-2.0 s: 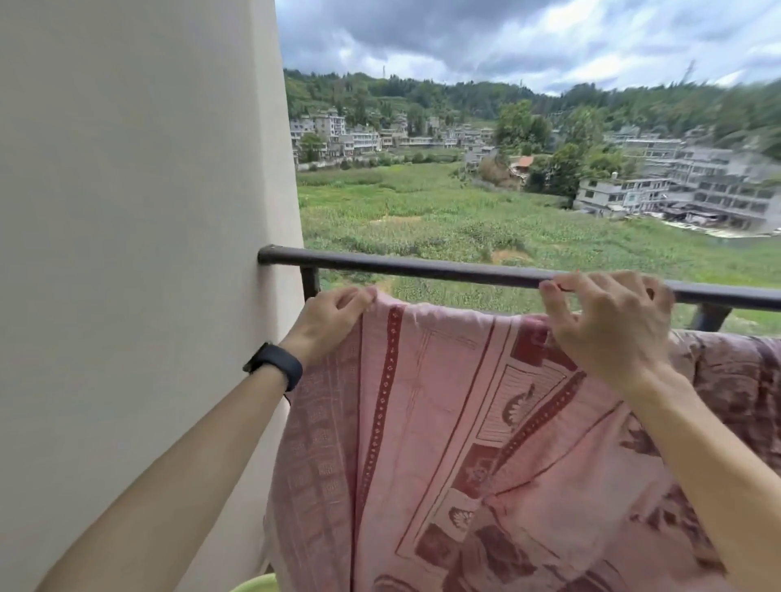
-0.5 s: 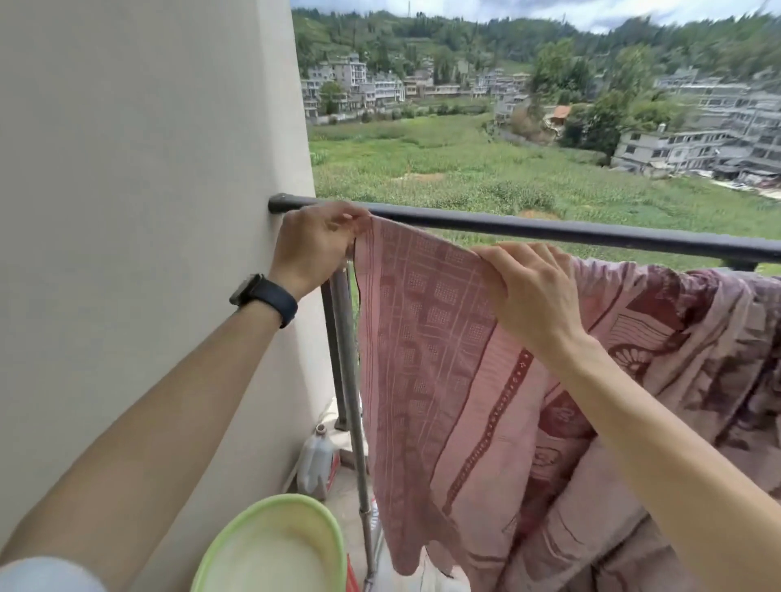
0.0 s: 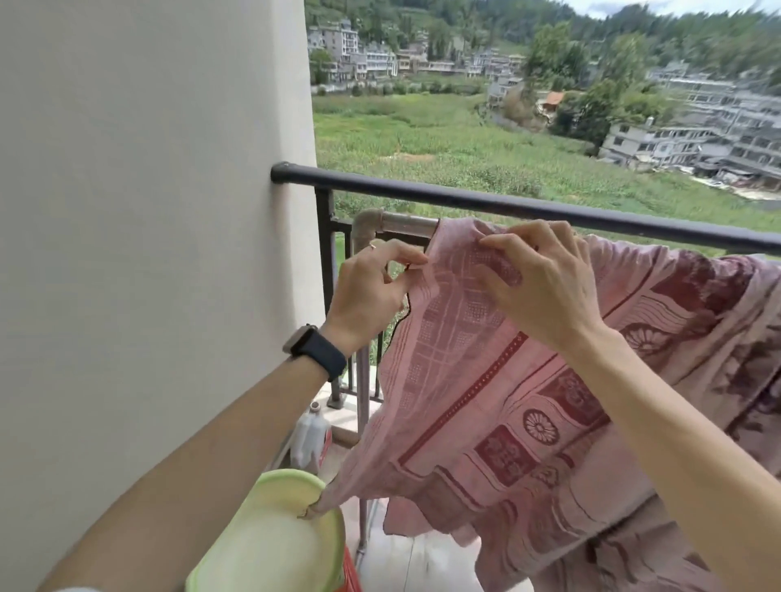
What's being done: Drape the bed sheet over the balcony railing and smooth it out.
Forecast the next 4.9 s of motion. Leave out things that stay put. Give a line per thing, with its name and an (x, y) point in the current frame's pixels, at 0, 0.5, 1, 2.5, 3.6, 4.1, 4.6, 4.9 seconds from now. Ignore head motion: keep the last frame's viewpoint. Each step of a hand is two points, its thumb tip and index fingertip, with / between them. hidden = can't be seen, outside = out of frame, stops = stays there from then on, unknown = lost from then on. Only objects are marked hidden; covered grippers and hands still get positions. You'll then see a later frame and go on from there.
pink floral bed sheet: (574, 403) (572, 400) (601, 425) (585, 396) outside outside outside outside
left hand: (422, 272)/(423, 258) (412, 240)/(404, 255) (327, 249)/(342, 264) (329, 199)/(329, 222) (639, 232)/(588, 244) (650, 237)/(614, 250) (715, 240)/(653, 261) (719, 237)/(670, 278)
right hand: (479, 268)/(489, 235) (513, 270)/(583, 227) (609, 309)/(614, 293) (527, 258)/(541, 229) outside outside outside outside

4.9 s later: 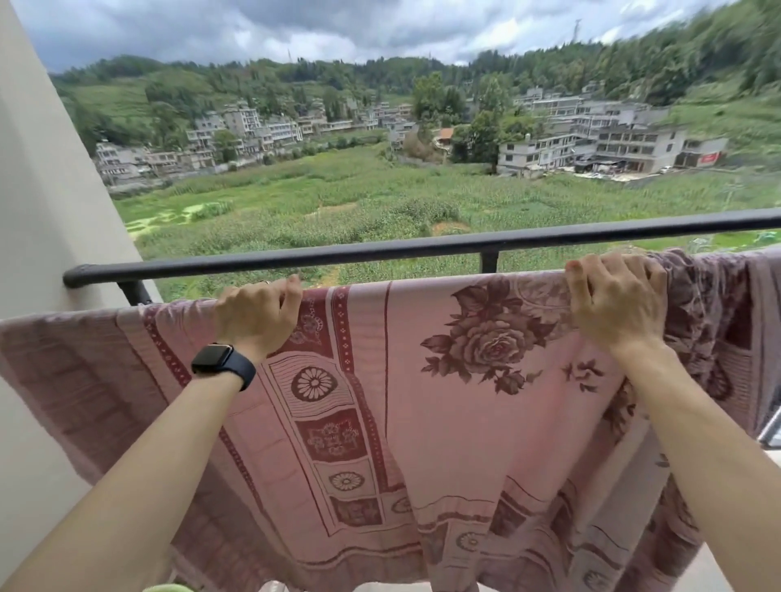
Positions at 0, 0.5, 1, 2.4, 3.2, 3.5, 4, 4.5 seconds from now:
pink floral bed sheet: (451, 421) (474, 409) (563, 391) outside outside outside outside outside
left hand: (295, 272)/(278, 312) (536, 271)/(510, 278) (589, 255)/(555, 288) outside outside outside outside outside
right hand: (574, 260)/(582, 278) (607, 277)/(605, 258) (743, 254)/(730, 257) outside outside outside outside outside

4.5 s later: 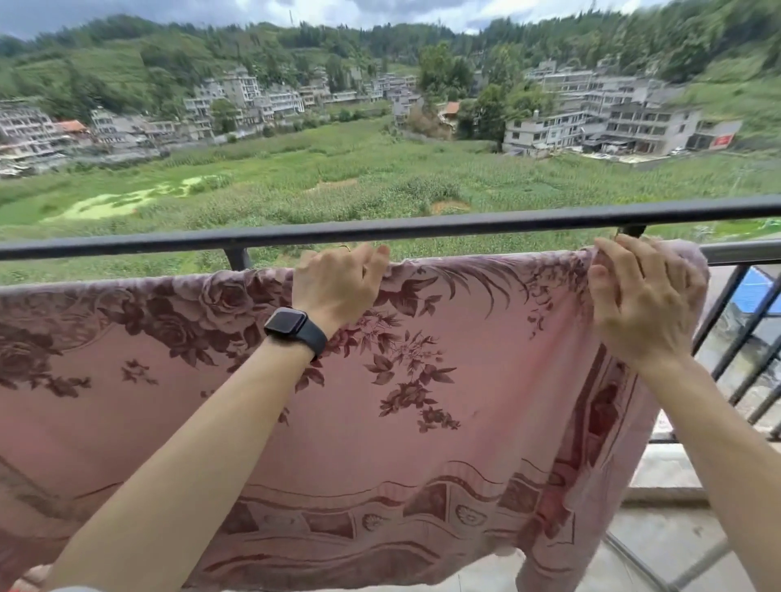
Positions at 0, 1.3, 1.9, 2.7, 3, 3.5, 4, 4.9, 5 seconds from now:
pink floral bed sheet: (336, 409) (617, 407) (709, 386) outside outside outside outside outside outside
left hand: (381, 243)/(365, 272) (725, 253)/(672, 253) outside outside outside outside outside outside outside
right hand: (599, 267)/(601, 244) outside outside outside outside outside outside outside outside

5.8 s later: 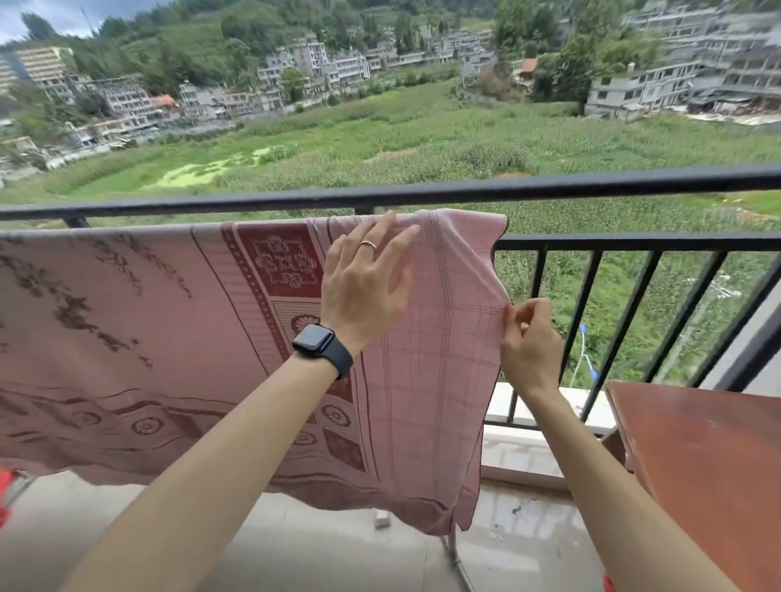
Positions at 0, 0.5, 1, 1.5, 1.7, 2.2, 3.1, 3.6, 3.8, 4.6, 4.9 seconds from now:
pink floral bed sheet: (232, 360) (217, 353) (182, 335) (182, 335) (182, 335) (182, 335) (182, 335) outside outside outside outside
left hand: (406, 264)/(407, 228) (377, 228)/(370, 214) (274, 291)/(266, 254) outside outside outside outside outside outside outside outside
right hand: (510, 308)/(516, 320) (430, 237)/(438, 211) (327, 294)/(315, 265) outside outside outside outside outside outside outside outside

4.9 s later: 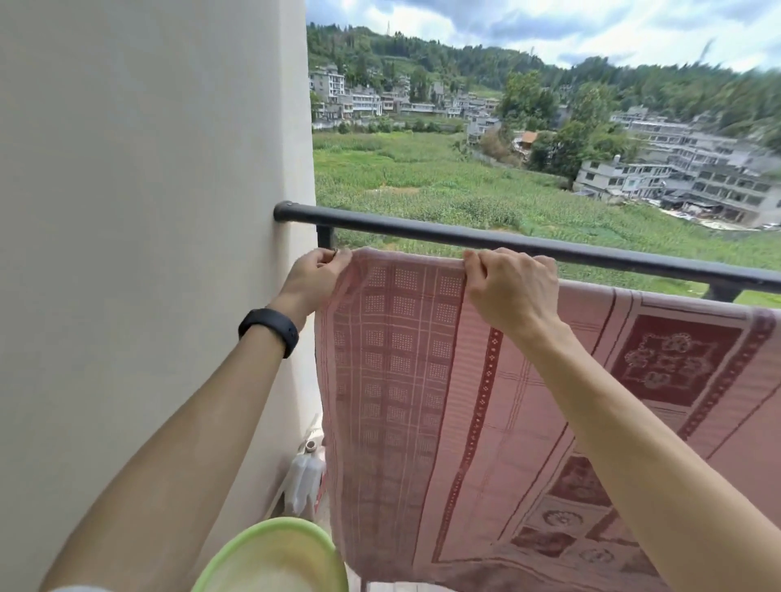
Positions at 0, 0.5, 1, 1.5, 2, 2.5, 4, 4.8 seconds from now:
pink floral bed sheet: (549, 427) (566, 425) (581, 439) (661, 453) outside outside outside outside
left hand: (345, 248)/(345, 262) (338, 236)/(334, 242) (437, 252)/(416, 262) (519, 262)/(490, 268) (658, 275)/(612, 294) outside outside outside
right hand: (468, 251)/(481, 287) (540, 268)/(562, 291) (583, 272)/(595, 302) (737, 296)/(727, 310) outside outside outside outside

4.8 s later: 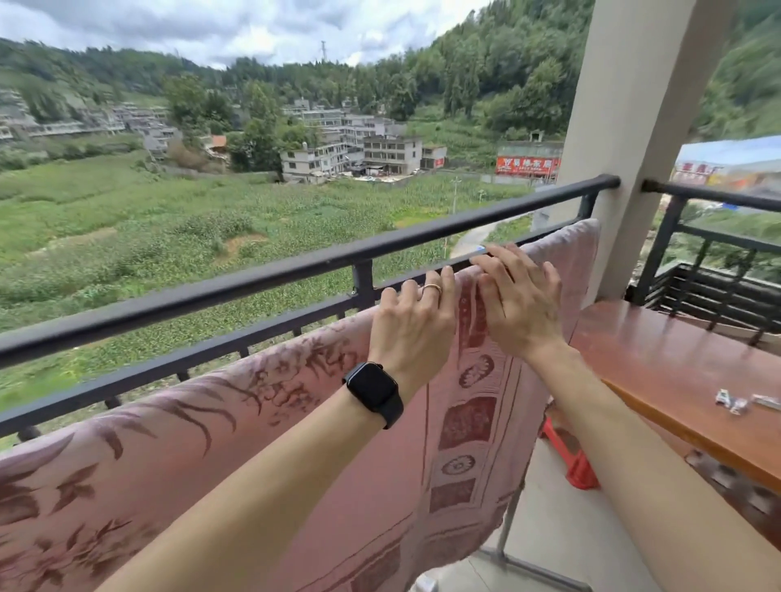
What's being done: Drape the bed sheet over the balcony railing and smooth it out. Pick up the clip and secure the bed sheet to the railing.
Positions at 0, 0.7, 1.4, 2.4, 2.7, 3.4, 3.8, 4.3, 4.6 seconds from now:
pink floral bed sheet: (348, 464) (367, 427) (391, 403) (382, 406) (367, 435) (344, 465) (484, 453) stops
left hand: (434, 312)/(434, 271) (584, 235)/(553, 238) (611, 218)/(599, 219) (625, 219)/(614, 228) (632, 220)/(614, 225) (626, 219)/(609, 224) (670, 293)/(657, 291) (722, 372)/(715, 368) (731, 383)/(718, 378)
right hand: (487, 274)/(474, 261) (605, 235)/(594, 234) (626, 253)/(622, 263) (585, 317)/(573, 309) (590, 312)/(606, 317) (591, 325)/(592, 326) (690, 319)/(682, 316) outside (773, 400)/(772, 401)

